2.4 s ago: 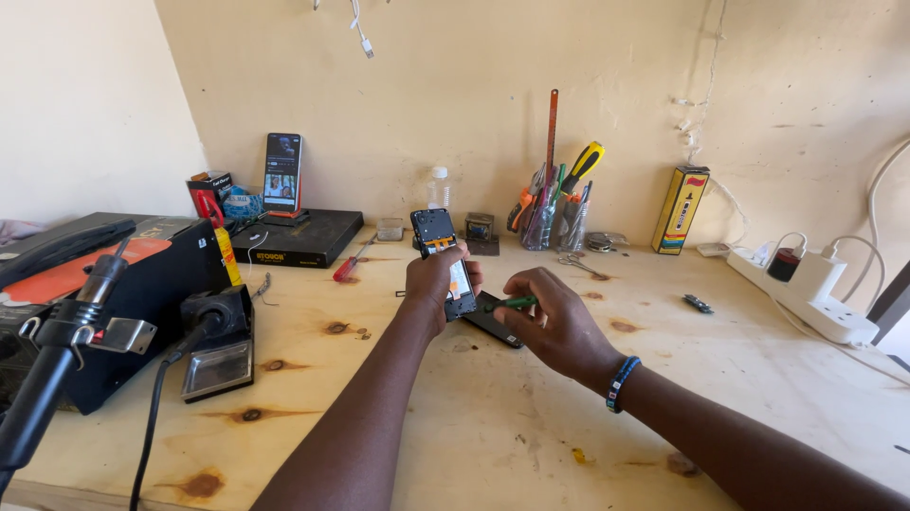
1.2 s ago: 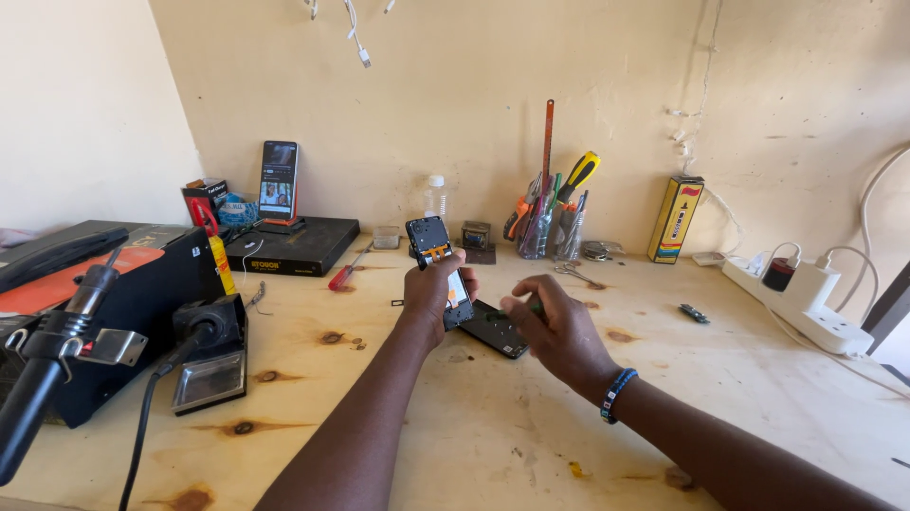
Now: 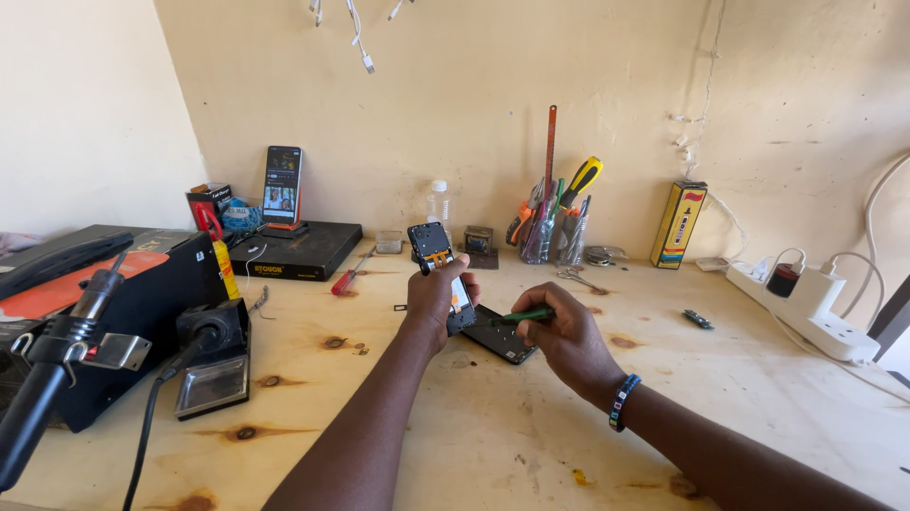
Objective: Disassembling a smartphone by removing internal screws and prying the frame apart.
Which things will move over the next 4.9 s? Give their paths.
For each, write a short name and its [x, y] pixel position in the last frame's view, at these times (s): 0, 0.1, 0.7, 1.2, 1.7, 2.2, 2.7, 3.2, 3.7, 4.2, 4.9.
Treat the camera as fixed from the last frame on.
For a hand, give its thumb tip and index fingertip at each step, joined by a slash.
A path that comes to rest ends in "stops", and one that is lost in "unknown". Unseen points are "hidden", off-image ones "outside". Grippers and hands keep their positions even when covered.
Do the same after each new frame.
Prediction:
opened smartphone with exposed battery: [444, 277] [443, 277] [449, 273] [446, 275] [445, 274] [445, 274] [471, 293] [458, 283] [455, 273] [461, 274] [367, 273]
green and black precision screwdriver: [526, 315] [529, 313] [531, 312] [532, 315] [531, 313] [539, 307] [547, 304] [556, 295] [537, 319] [541, 323] [545, 329]
small black inner phone cover plate: [461, 321] [460, 321] [461, 320] [461, 320] [460, 320] [453, 321] [466, 340] [463, 327] [472, 314] [484, 314] [405, 284]
left hand: [467, 255]/[469, 272] [467, 255]/[469, 271] [478, 258]/[477, 271] [472, 256]/[472, 270] [471, 255]/[472, 270] [471, 262]/[468, 273] [503, 283]/[497, 301] [486, 263]/[486, 280] [466, 229]/[478, 259] [477, 236]/[480, 263] [363, 246]/[372, 258]
right hand: [523, 324]/[518, 310] [526, 324]/[521, 309] [535, 316]/[527, 307] [529, 321]/[520, 313] [530, 319]/[520, 312] [546, 308]/[538, 303] [556, 305]/[548, 299] [567, 300]/[556, 291] [542, 321]/[537, 318] [504, 323]/[498, 324] [596, 270]/[592, 264]

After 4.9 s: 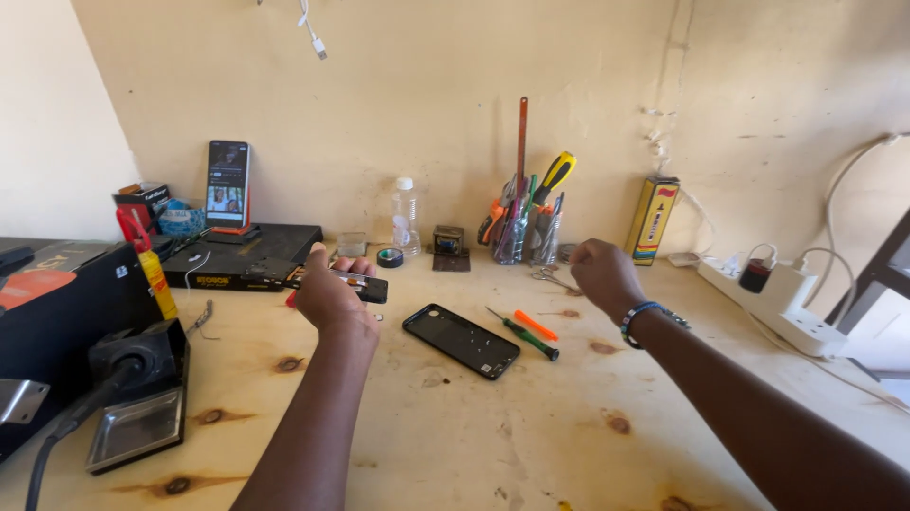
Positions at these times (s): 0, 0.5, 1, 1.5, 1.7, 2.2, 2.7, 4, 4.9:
opened smartphone with exposed battery: [330, 280] [380, 283] [449, 309] [448, 304] [444, 305] [433, 284] [451, 292] [461, 290] [471, 295]
thin metal pry tool: hidden hidden hidden [588, 247] [596, 240] [567, 268] [551, 333] [521, 326] [518, 329]
small black inner phone cover plate: [373, 290] [423, 317] [484, 344] [482, 338] [476, 342] [467, 324] [481, 329] [485, 337] [492, 342]
left hand: [323, 250]/[335, 262] [391, 255]/[399, 270] [458, 270]/[463, 284] [457, 267]/[464, 284] [457, 269]/[463, 284] [439, 248]/[453, 266] [443, 245]/[470, 268] [419, 243]/[485, 259] [431, 248]/[495, 268]
right hand: [574, 268]/[570, 262] [549, 268]/[542, 270] [606, 242]/[599, 248] [605, 243]/[597, 246] [621, 233]/[610, 236] [577, 259]/[570, 264] [545, 315]/[543, 315] [529, 316]/[528, 309] [529, 325]/[531, 320]

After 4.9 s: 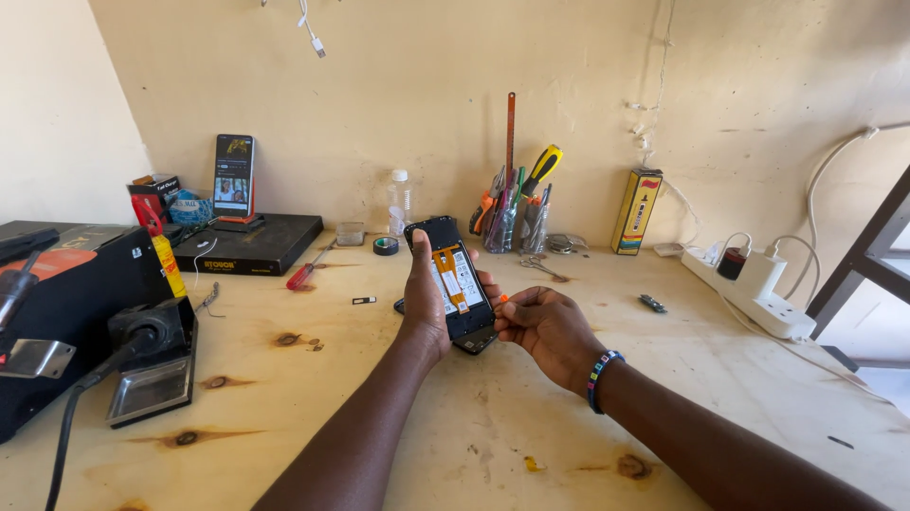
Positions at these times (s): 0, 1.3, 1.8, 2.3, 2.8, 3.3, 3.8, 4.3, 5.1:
small black inner phone cover plate: [471, 322] [474, 308] stops
left hand: [413, 234]/[476, 254] [423, 228]/[448, 254] [432, 229]/[439, 259] [434, 230]/[428, 271] [431, 230]/[426, 271] [425, 233]/[428, 270] [427, 234]/[432, 266] stops
right hand: [506, 307]/[509, 303] [484, 313]/[485, 309] [490, 310]/[490, 305] [489, 314]/[486, 318] [499, 300]/[495, 300] [495, 304]/[495, 301] [496, 306]/[493, 302] [494, 307]/[490, 308] [494, 305]/[494, 302]

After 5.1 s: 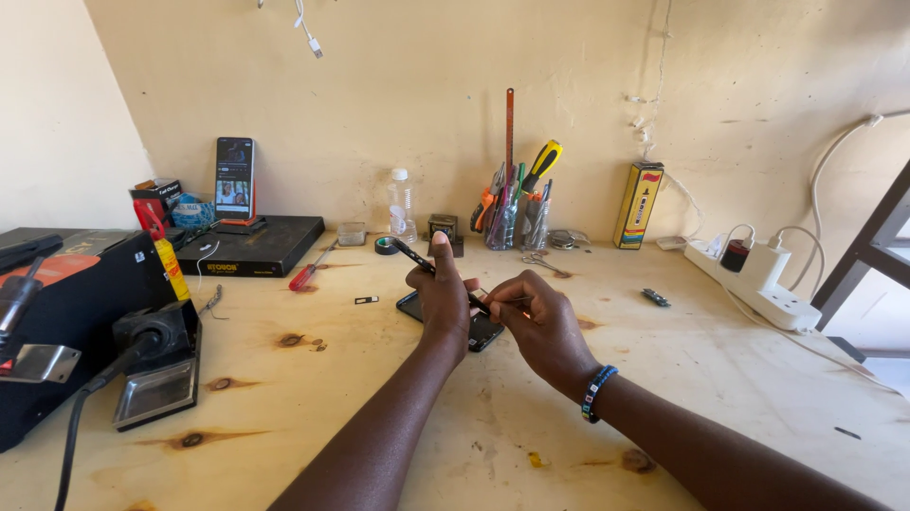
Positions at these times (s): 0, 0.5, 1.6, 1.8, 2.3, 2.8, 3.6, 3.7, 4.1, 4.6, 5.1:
opened smartphone with exposed battery: [441, 275] [444, 275] [442, 272] [442, 271] [444, 271] [445, 265] [439, 261] [439, 261] [441, 261] [451, 274] [465, 283]
thin metal pry tool: [503, 304] [505, 303] hidden hidden hidden hidden [548, 250] [553, 250] [564, 262] stops
small black inner phone cover plate: [481, 302] [482, 305] [480, 299] [482, 298] [485, 301] [486, 298] [517, 269] [522, 269] [527, 277] [527, 280] [517, 281]
left hand: [433, 234]/[435, 270] [437, 234]/[439, 265] [441, 233]/[443, 264] [437, 229]/[443, 260] [439, 229]/[439, 247] [438, 239]/[447, 246] [418, 226]/[455, 235] [420, 226]/[456, 234] [419, 225]/[461, 232] [442, 231]/[477, 252] [480, 247]/[498, 270]
right hand: [495, 303]/[495, 300] [496, 305]/[496, 302] [497, 306]/[494, 310] [497, 306]/[495, 309] [498, 305]/[498, 303] [498, 300]/[499, 298] [546, 264]/[544, 262] [551, 264]/[550, 259] [555, 268]/[553, 260] [554, 269]/[555, 261] [547, 271]/[545, 265]

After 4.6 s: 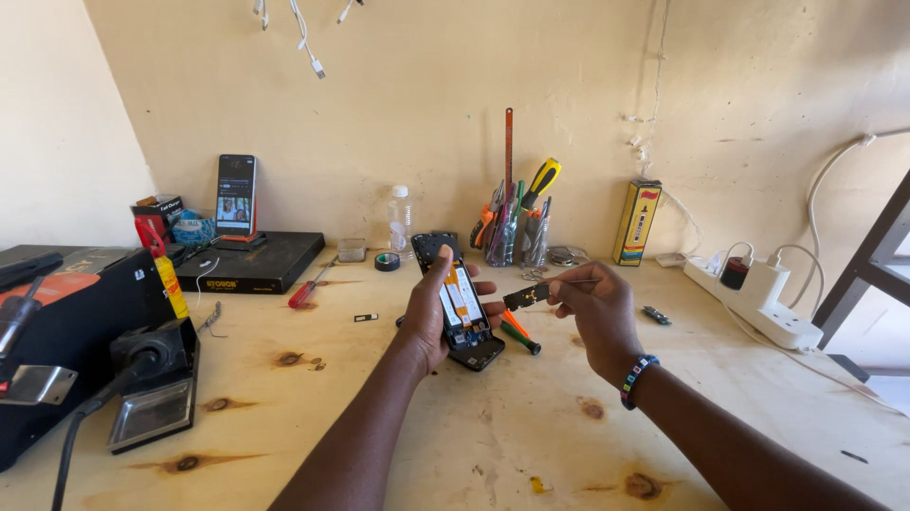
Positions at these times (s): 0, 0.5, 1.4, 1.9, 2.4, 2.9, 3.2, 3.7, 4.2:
opened smartphone with exposed battery: [452, 291] [466, 300] [406, 295] [382, 289] [391, 287] [426, 298] [450, 305] stops
black phone back cover: [464, 348] [464, 348] [464, 348] [464, 348] [466, 332] [474, 296] [486, 283] stops
thin metal pry tool: [569, 281] [565, 285] [516, 303] hidden hidden hidden hidden hidden hidden
small black inner phone cover plate: [528, 297] [518, 298] [449, 310] [429, 317] [454, 313] [467, 285] hidden hidden hidden
left hand: [444, 249]/[477, 269] [480, 265]/[499, 287] [416, 271]/[415, 285] [389, 265]/[395, 284] [400, 264]/[404, 278] [424, 262]/[442, 282] [441, 266]/[470, 287] stops
right hand: [554, 286]/[556, 279] [548, 289]/[545, 282] [531, 310]/[511, 297] [511, 331]/[494, 323] [480, 364]/[478, 359] [486, 316]/[480, 314] [555, 280]/[539, 271] [592, 244]/[585, 252] [591, 255]/[583, 258]

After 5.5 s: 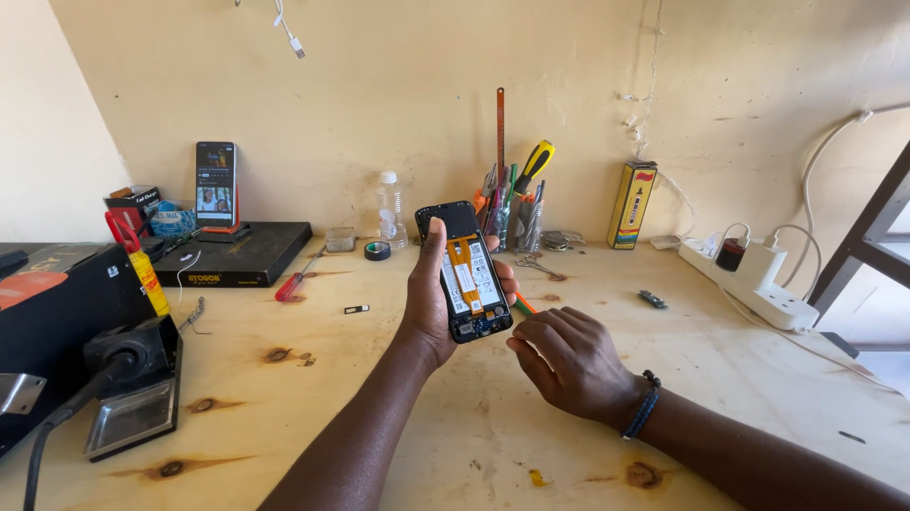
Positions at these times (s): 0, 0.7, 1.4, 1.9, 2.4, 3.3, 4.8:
opened smartphone with exposed battery: [464, 273] [476, 281] [448, 286] [458, 290] [486, 306] [510, 311] [522, 310]
white charging cable: [782, 336] [782, 336] [812, 354] [680, 241] [650, 249] [624, 256] [621, 256]
left hand: [434, 223]/[499, 242] [444, 232]/[505, 256] [424, 239]/[467, 264] [441, 241]/[480, 267] [478, 252]/[513, 289] [502, 259]/[531, 280] [519, 255]/[546, 286]
right hand: [511, 342]/[520, 341] [505, 339]/[504, 329] [710, 300]/[710, 308] [629, 298]/[620, 278] [589, 311]/[574, 282] [541, 316]/[525, 283] [556, 316]/[538, 299]

